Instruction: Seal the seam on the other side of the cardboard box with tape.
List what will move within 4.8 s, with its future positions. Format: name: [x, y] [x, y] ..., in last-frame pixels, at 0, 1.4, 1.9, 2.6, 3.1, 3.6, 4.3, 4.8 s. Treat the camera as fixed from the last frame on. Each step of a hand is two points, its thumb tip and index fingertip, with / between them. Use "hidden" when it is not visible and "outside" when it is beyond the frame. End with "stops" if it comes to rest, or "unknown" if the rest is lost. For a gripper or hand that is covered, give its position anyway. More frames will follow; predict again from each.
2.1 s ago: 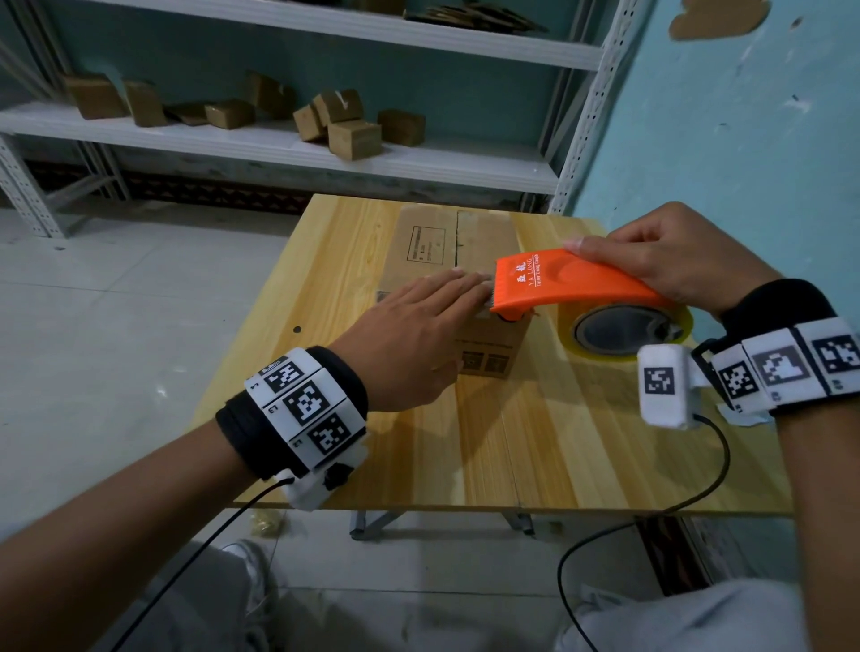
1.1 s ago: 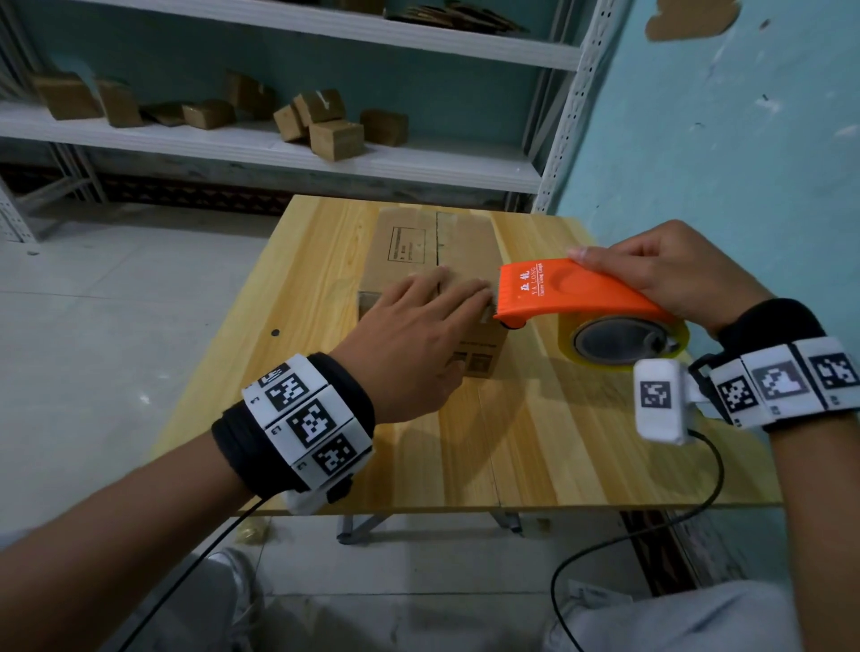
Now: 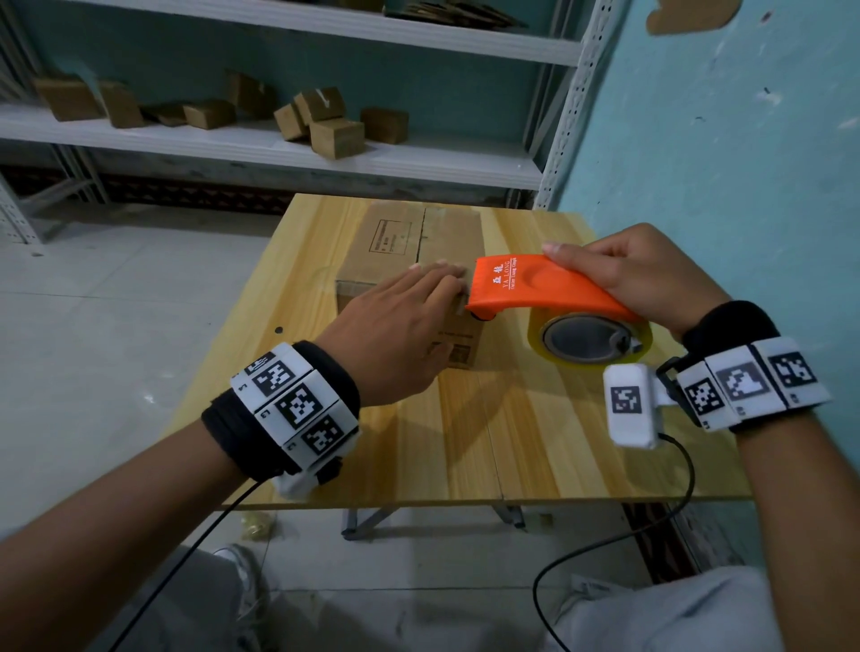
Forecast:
orange tape dispenser with tape roll: [562, 301] [561, 301] [562, 302] [565, 304] [566, 304] [566, 304] [568, 303] [586, 310]
right hand: [545, 241]/[565, 292] [545, 241]/[557, 288] [546, 242]/[561, 292] [553, 246]/[564, 295] [554, 244]/[563, 294] [555, 245]/[567, 296] [555, 249]/[572, 298] [572, 256]/[601, 307]

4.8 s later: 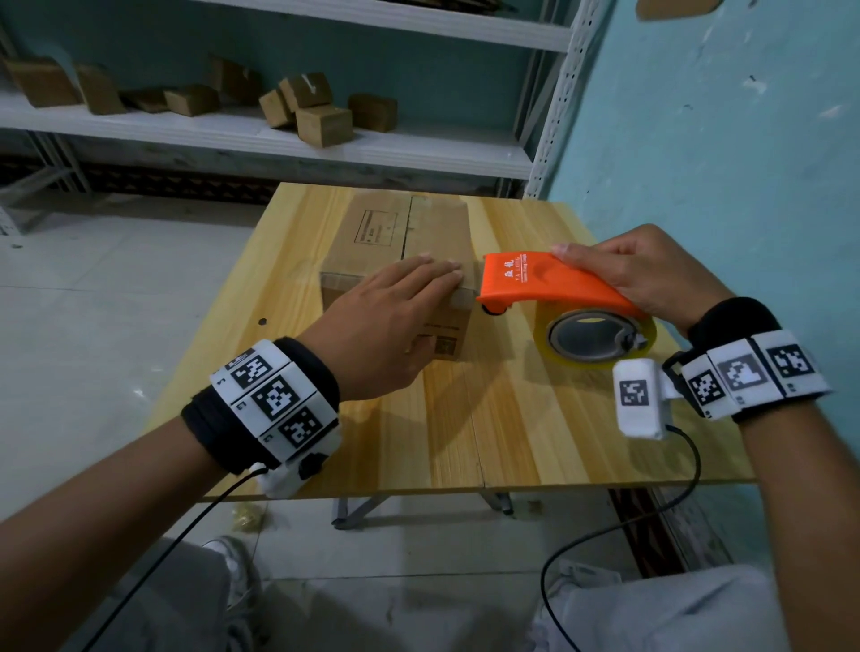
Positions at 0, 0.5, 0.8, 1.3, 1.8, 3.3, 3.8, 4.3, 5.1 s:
orange tape dispenser with tape roll: [567, 298] [585, 305] [590, 304] [592, 310] [590, 313] [579, 318] [574, 313] [581, 298] [566, 285]
left hand: [439, 338]/[462, 263] [442, 339]/[463, 265] [439, 338]/[463, 266] [451, 343]/[480, 259] [467, 339]/[484, 273] [457, 344]/[482, 268] [457, 343]/[479, 265] [452, 343]/[473, 266] [455, 354]/[483, 265]
right hand: [553, 244]/[582, 296] [572, 251]/[592, 305] [575, 251]/[600, 303] [578, 256]/[593, 306] [574, 254]/[590, 306] [548, 268]/[594, 311] [534, 264]/[584, 304] [526, 253]/[593, 279] [506, 258]/[576, 251]

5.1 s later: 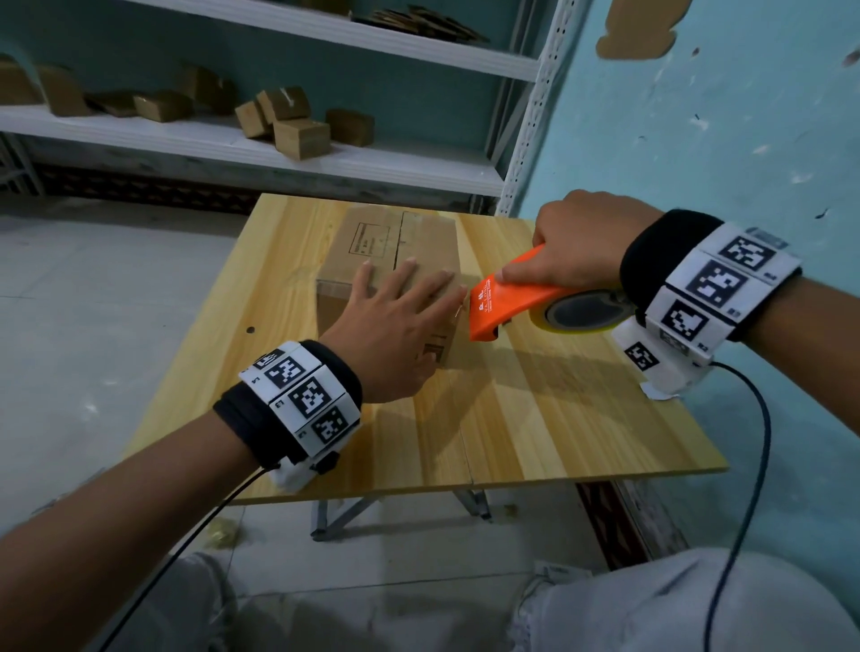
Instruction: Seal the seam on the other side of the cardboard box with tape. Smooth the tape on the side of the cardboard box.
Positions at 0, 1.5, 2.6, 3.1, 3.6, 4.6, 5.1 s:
orange tape dispenser with tape roll: [544, 296] [510, 303] [538, 291] [538, 280] [591, 298] [501, 294] [519, 302]
left hand: [443, 359]/[470, 277] [440, 358]/[469, 276] [441, 354]/[470, 277] [442, 355]/[472, 279] [443, 352]/[467, 275] [455, 331]/[468, 285] [400, 217]/[412, 178]
right hand: [491, 271]/[553, 266] [487, 263]/[538, 268] [483, 276]/[539, 283] [484, 272]/[534, 267] [543, 272]/[606, 284] [491, 303]/[501, 288] [465, 243]/[473, 226]

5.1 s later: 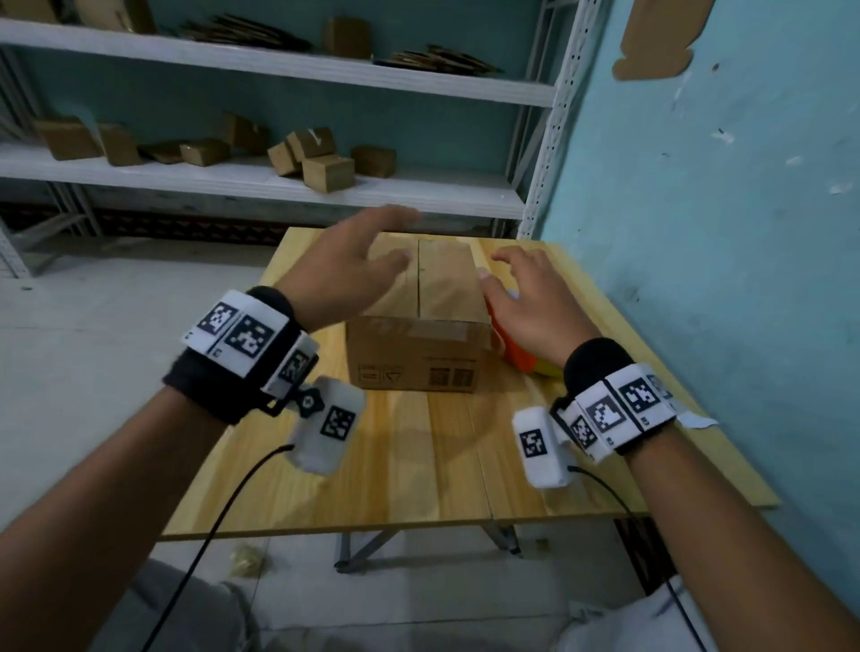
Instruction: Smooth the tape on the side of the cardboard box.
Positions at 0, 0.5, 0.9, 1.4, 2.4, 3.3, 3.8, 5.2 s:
left hand: [411, 248]/[423, 209] [406, 291]/[417, 281] [400, 289]/[417, 278] [392, 291]/[415, 274] [375, 292]/[406, 276] [358, 296]/[392, 267] [373, 268]/[389, 250] [376, 289]/[403, 278]
right hand: [479, 270]/[488, 253] [416, 295]/[437, 309] [430, 297]/[439, 310] [446, 296]/[438, 283] [467, 304]/[441, 279] [485, 307]/[446, 283] [488, 288]/[453, 275] [473, 301]/[446, 279]

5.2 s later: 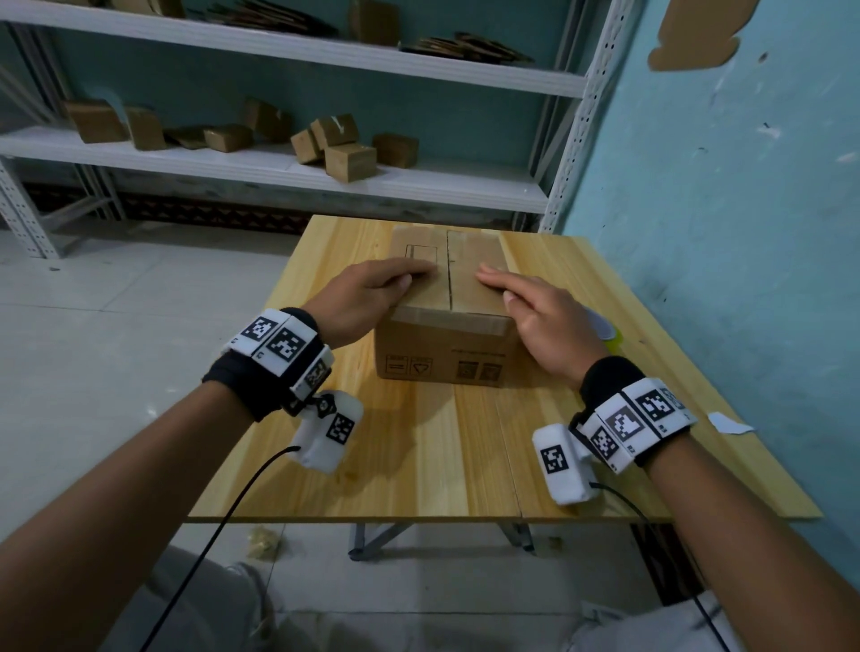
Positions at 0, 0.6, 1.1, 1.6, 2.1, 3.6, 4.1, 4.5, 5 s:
left hand: [408, 279]/[435, 268] [386, 278]/[422, 266] [377, 276]/[417, 251] [418, 294]/[432, 265] [436, 307]/[452, 277] [373, 227]/[393, 229] [386, 230]/[401, 237] [384, 240]/[423, 249] [385, 246]/[420, 260]
right hand: [506, 294]/[479, 271] [518, 303]/[480, 278] [525, 304]/[485, 273] [487, 304]/[475, 275] [462, 305]/[455, 277] [549, 238]/[512, 237] [545, 239]/[513, 239] [541, 244]/[508, 240] [551, 246]/[525, 246]

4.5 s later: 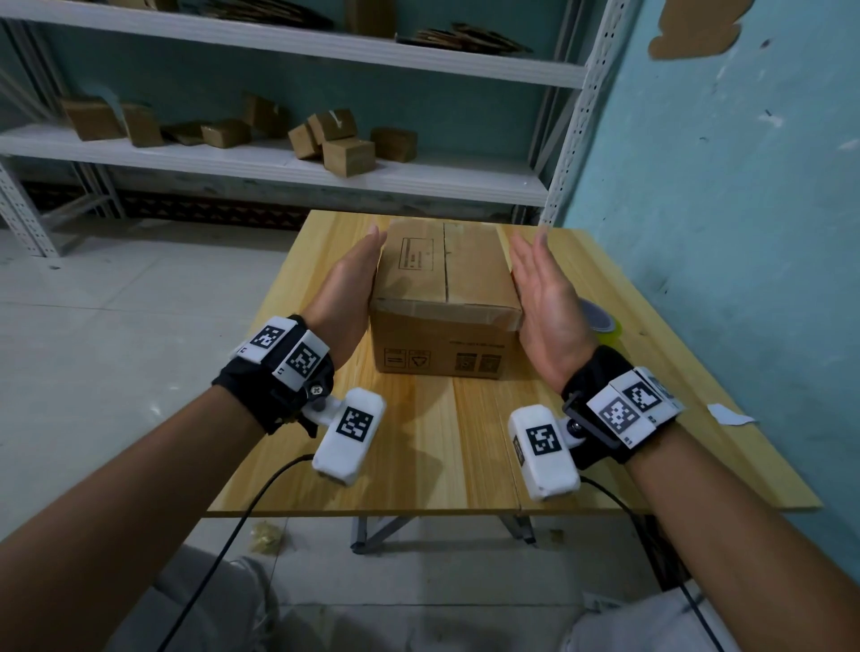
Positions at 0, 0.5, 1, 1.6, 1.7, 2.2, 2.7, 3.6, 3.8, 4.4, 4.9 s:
left hand: [380, 233]/[420, 242] [382, 239]/[416, 252] [382, 250]/[413, 264] [360, 238]/[367, 245] [358, 240]/[369, 246] [357, 250]/[374, 258] [361, 236]/[373, 246] [381, 263]/[409, 256] [352, 301]/[400, 259] [378, 315]/[401, 267] [389, 315]/[403, 268]
right hand: [539, 235]/[506, 232] [549, 237]/[524, 238] [536, 250]/[503, 251] [526, 248]/[509, 256] [525, 240]/[512, 253] [529, 247]/[508, 260] [547, 257]/[511, 261] [495, 287]/[475, 275] [506, 281]/[478, 276] [508, 277]/[478, 275] [489, 296]/[474, 277]

